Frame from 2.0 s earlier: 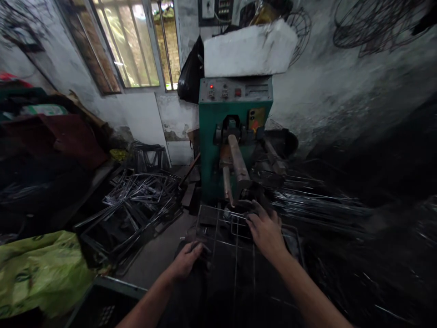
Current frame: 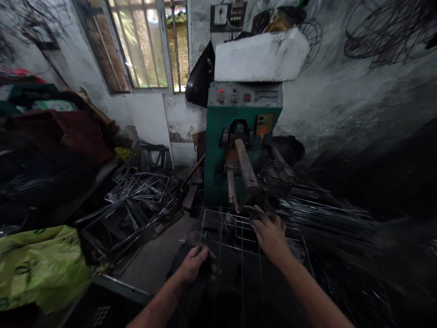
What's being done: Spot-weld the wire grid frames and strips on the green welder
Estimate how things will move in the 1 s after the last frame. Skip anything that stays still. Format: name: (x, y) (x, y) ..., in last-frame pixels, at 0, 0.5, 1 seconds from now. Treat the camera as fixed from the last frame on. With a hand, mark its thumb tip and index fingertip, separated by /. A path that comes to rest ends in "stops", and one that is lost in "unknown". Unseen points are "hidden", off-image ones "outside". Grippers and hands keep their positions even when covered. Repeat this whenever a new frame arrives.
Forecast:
wire grid frame: (251, 266) (253, 261) (254, 257)
left hand: (208, 247)/(211, 257) (212, 239)/(215, 248) (214, 235)/(216, 244)
right hand: (254, 225)/(251, 224) (255, 217)/(251, 217) (255, 215)/(252, 216)

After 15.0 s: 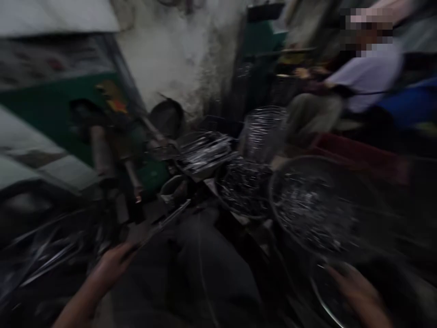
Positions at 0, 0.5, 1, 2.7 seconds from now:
wire grid frame: hidden (141, 227) (131, 230) (127, 226)

